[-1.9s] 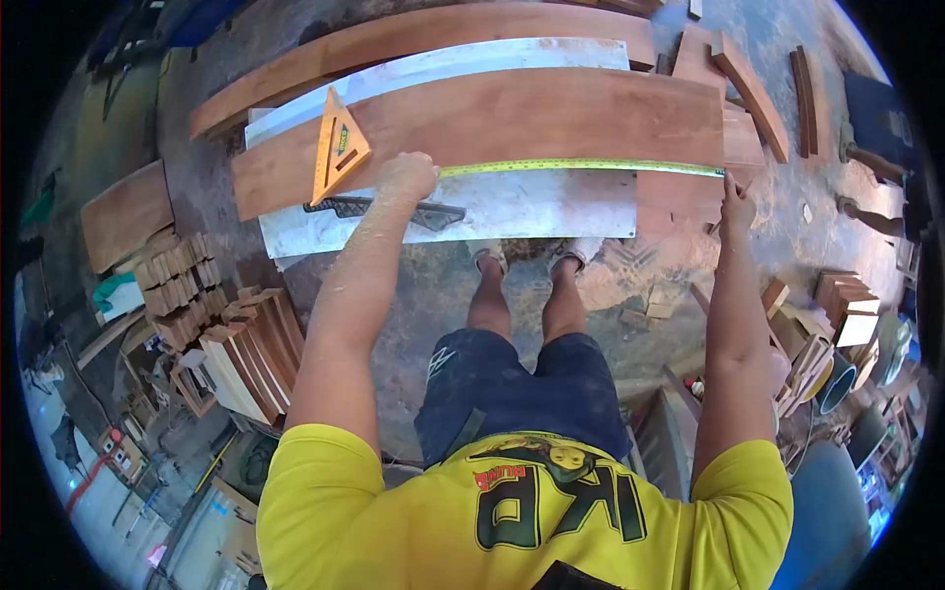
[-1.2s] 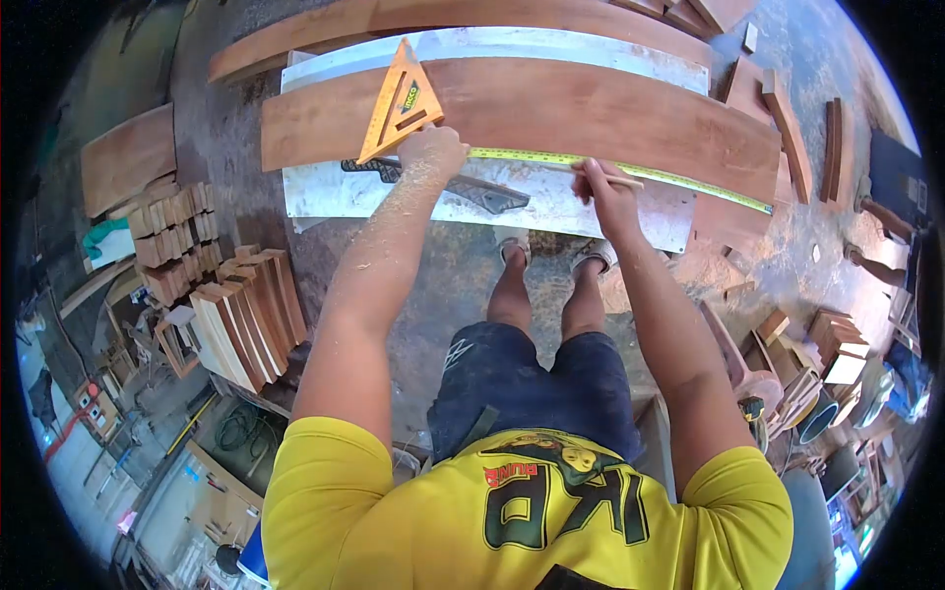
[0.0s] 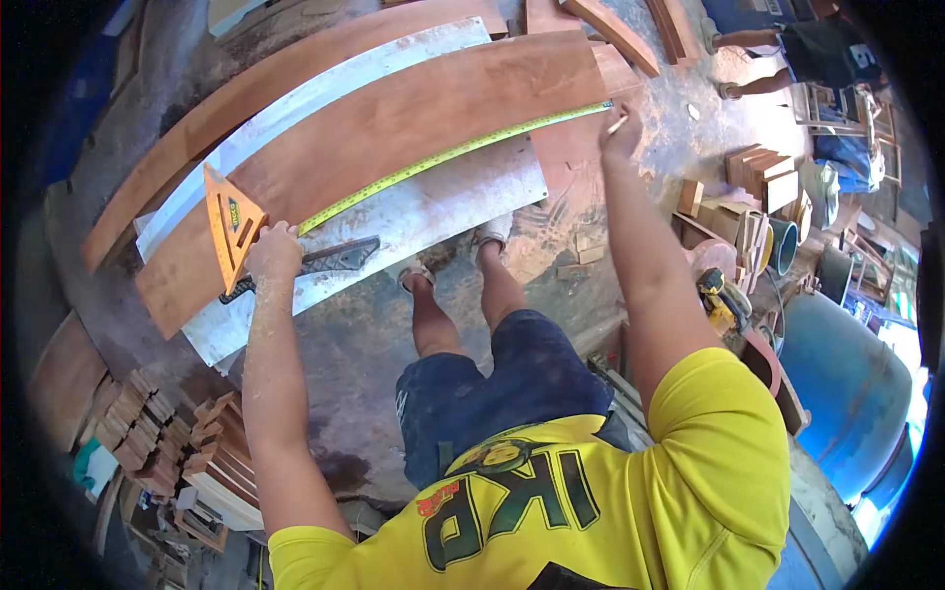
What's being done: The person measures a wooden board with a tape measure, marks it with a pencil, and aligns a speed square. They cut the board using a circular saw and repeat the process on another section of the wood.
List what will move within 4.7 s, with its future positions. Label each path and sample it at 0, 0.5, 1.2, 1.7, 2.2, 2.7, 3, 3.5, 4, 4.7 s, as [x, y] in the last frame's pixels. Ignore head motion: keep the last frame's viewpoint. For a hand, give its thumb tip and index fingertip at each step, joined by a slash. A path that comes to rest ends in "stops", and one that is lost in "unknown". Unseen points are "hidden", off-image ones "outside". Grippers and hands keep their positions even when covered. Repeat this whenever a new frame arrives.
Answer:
wooden pencil: [616, 125] [631, 119] [633, 121] [516, 142] [361, 194] [367, 188] [369, 186] [367, 183] [368, 184] [426, 188]
right hand: [611, 104]/[615, 102] [608, 100]/[605, 101] [610, 101]/[606, 102] [576, 107]/[560, 103] [332, 211]/[334, 205] [337, 209]/[340, 203] [338, 209]/[342, 203] [337, 206]/[341, 202] [336, 207]/[340, 204] [370, 193]/[369, 194]

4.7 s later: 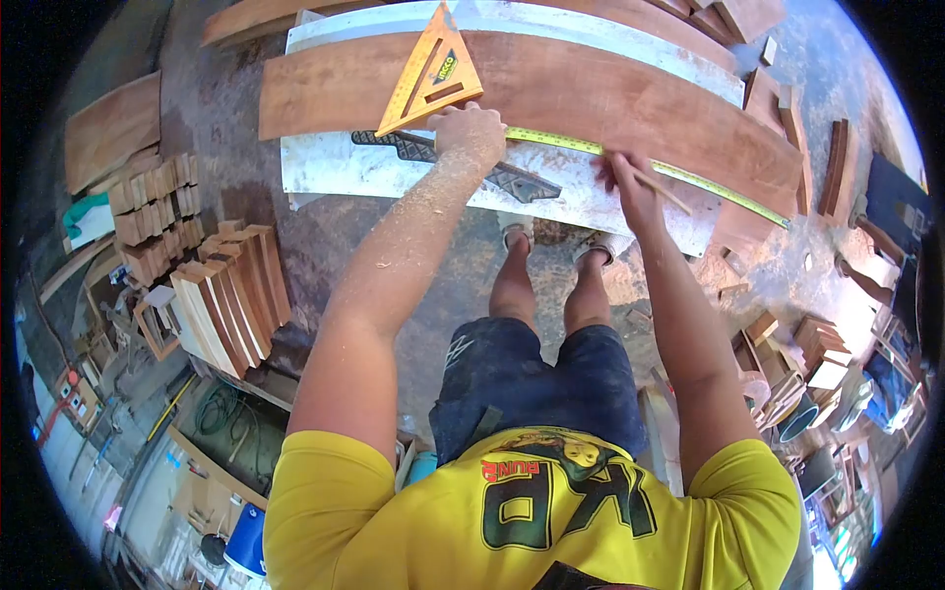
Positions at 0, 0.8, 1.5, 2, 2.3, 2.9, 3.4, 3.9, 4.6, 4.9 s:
yellow tape measure: [506, 133] [512, 289] [330, 167] [323, 174] stops
wooden pencil: [659, 190] [699, 265] [486, 230] [534, 217] [553, 194] [562, 171] [560, 173] [561, 175] [577, 207] [578, 176]
orange speed square: [434, 74] [434, 74] [434, 74] [466, 98] [515, 118] [518, 101] stops
left hand: [500, 126]/[482, 123] [542, 274]/[518, 266] [346, 164]/[325, 156] [439, 148]/[441, 105] [469, 163]/[483, 131] [482, 139]/[487, 113] [481, 139]/[487, 113] unknown
right hand: [612, 156]/[602, 153] [659, 226]/[647, 232] [446, 212]/[447, 216] [504, 188]/[496, 193] [523, 163]/[516, 165] [528, 140]/[518, 149] [529, 140]/[519, 147] [531, 141]/[520, 146] [568, 165]/[564, 156] [555, 147]/[558, 150]

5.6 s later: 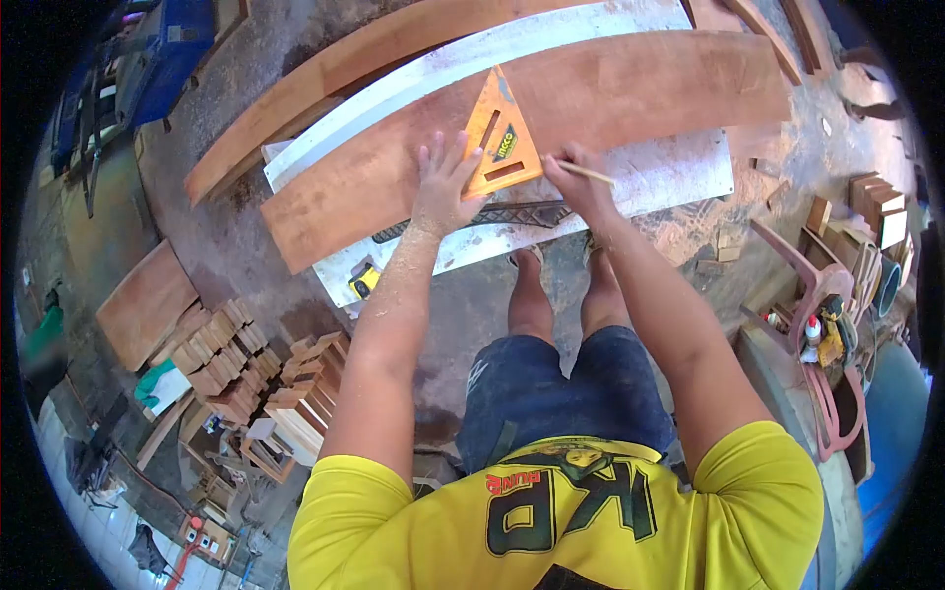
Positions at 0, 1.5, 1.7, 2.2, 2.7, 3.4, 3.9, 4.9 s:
wooden pencil: [582, 171] [581, 187] [610, 267] [587, 263] [600, 164] [744, 154] [626, 175] hidden
orange speed square: [499, 139] [501, 139] [497, 141] [384, 181] [269, 222] [345, 152] [321, 178] [552, 144]
long wide reddish wooden board: [536, 100] [536, 100] [536, 100] [536, 100] [542, 110] [627, 110] [627, 107] [630, 103]
left hand: [482, 196]/[480, 150] [482, 196]/[479, 150] [483, 196]/[478, 150] [402, 233]/[380, 211] [296, 235]/[276, 237] [379, 179]/[350, 175] [353, 205]/[324, 196] [512, 199]/[523, 160]
right hand: [546, 159]/[556, 164] [548, 172]/[558, 175] [584, 254]/[587, 252] [559, 240]/[556, 233] [582, 142]/[597, 112] [721, 140]/[743, 114] [613, 151]/[605, 115] [626, 179]/[639, 167]

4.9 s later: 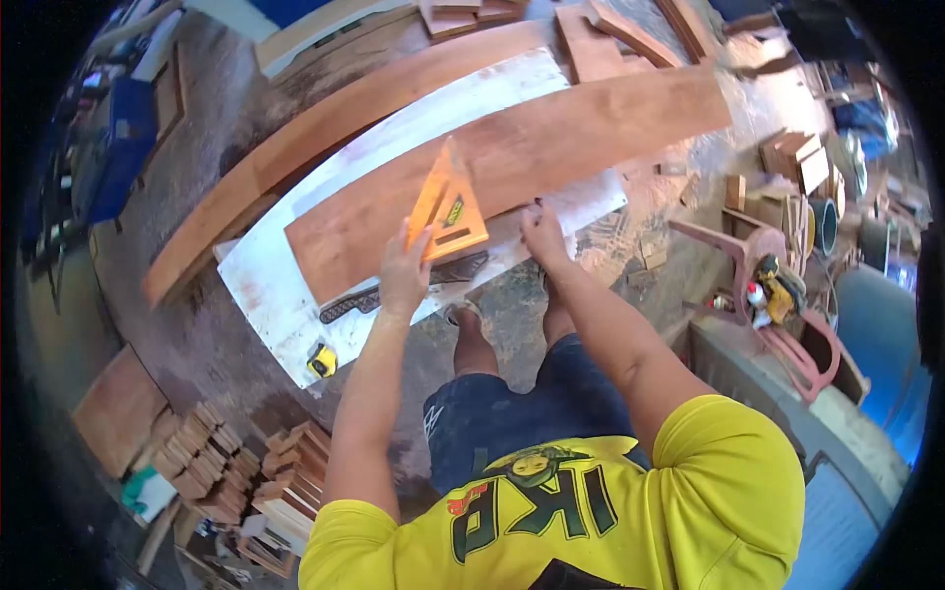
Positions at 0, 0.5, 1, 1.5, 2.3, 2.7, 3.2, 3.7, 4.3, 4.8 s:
orange speed square: [449, 208] [532, 154] [580, 152] [578, 141] [573, 140] [583, 139] [576, 136] [581, 135] stops
long wide reddish wooden board: [524, 152] [534, 137] [554, 131] [553, 125] [561, 102] [537, 109] [528, 110] [551, 115] [570, 118] [561, 127]
yellow and black circular saw: [778, 291] [778, 291] [778, 291] [778, 291] [778, 291] [776, 282] [779, 280] [756, 242] [705, 208] [760, 246]
left hand: [426, 262]/[427, 227] [520, 201]/[519, 172] [576, 194]/[569, 178] [574, 184]/[563, 133] [564, 185]/[555, 129] [583, 183]/[572, 125] stops
right hand: [523, 221]/[535, 207] [646, 121]/[632, 133] [679, 117]/[664, 122] [678, 114]/[663, 121] [727, 258]/[720, 260] [790, 293]/[782, 292] [796, 281]/[789, 287] [766, 261]/[765, 259] [720, 232]/[720, 229] [766, 255]/[767, 257]

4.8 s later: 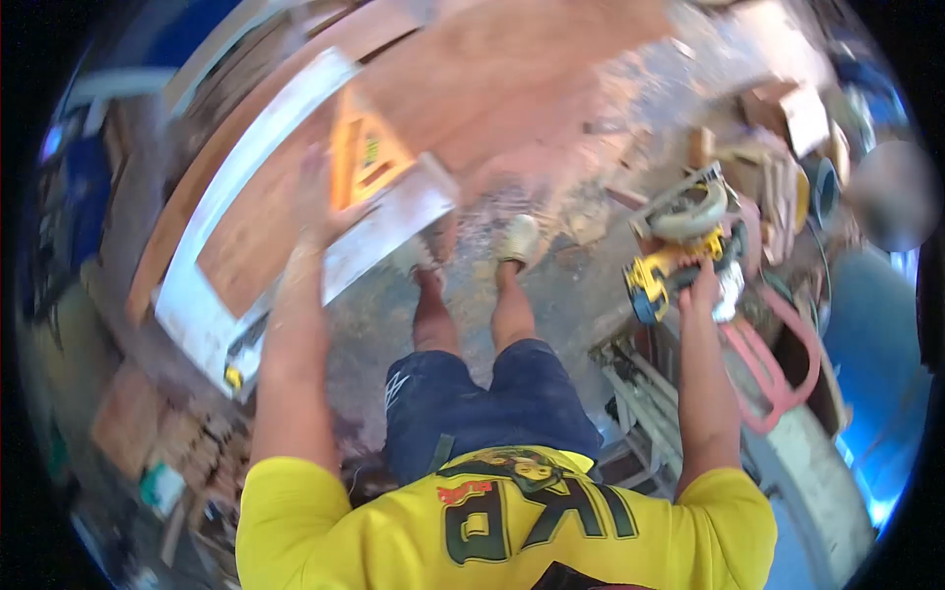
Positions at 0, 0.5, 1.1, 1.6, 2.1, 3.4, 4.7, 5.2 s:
wooden pencil: hidden hidden hidden hidden hidden [379, 190] [339, 269] hidden
orange speed square: [363, 152] [356, 154] [359, 150] [354, 151] [294, 191] [308, 179] stops
long wide reddish wooden board: [436, 103] [420, 84] [426, 90] [389, 98] [322, 148] [337, 133] stops
yellow and black circular saw: [682, 243] [735, 274] [738, 275] [737, 283] stops
left hand: [368, 204]/[329, 151] [357, 206]/[324, 149] [362, 207]/[324, 149] [352, 207]/[310, 157] [299, 244]/[262, 196] [312, 230]/[275, 184] stops
right hand: [696, 254]/[698, 257] [751, 279]/[747, 276] [739, 262]/[729, 265] [522, 56]/[520, 58] [359, 224]/[364, 209] [351, 191]/[351, 182] [350, 247]/[348, 241] [430, 143]/[433, 153]

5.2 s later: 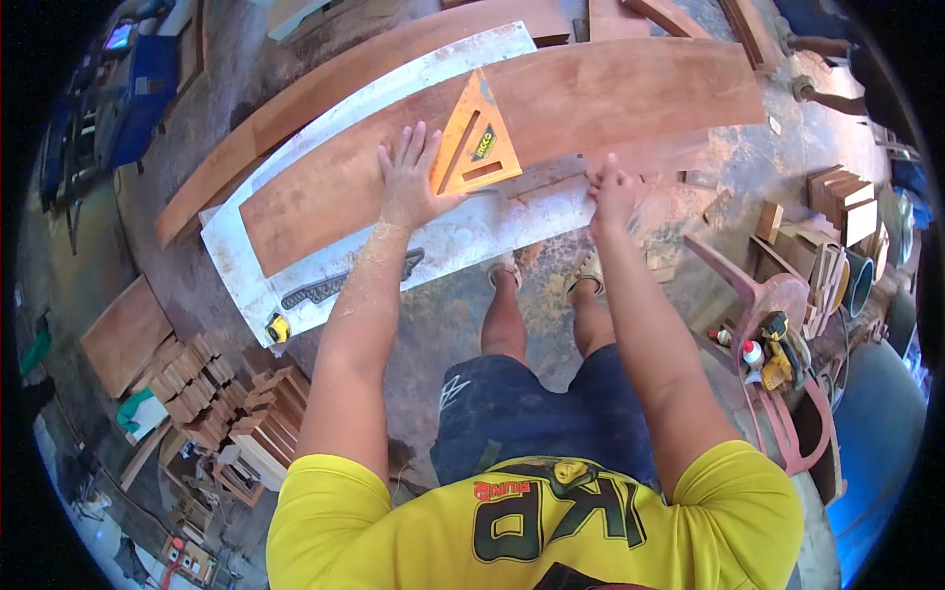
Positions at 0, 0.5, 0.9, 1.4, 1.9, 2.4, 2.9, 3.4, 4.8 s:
orange speed square: [477, 142] [539, 123] [522, 126] [546, 121] [547, 131] [541, 122] [548, 121] stops
long wide reddish wooden board: [524, 103] [585, 92] [593, 92] [609, 93] [624, 82] [597, 87] [600, 96] [571, 105] [566, 100]
yellow and black circular saw: [781, 351] [781, 351] [781, 351] [781, 351] [781, 350] [780, 345] [721, 255] [670, 207] [668, 196]
left hand: [460, 196]/[438, 131] [520, 182]/[500, 116] [510, 180]/[485, 123] [531, 168]/[530, 129] [535, 173]/[535, 117] [532, 169]/[525, 112] [529, 174]/[518, 113] [532, 175]/[521, 123] [533, 175]/[529, 121]
right hand: [610, 156]/[601, 165] [671, 112]/[649, 118] [679, 107]/[659, 113] [716, 152]/[695, 155] [789, 372]/[782, 360] [800, 351]/[794, 347] [743, 287]/[742, 278] [690, 228]/[691, 232] [692, 230]/[693, 219]

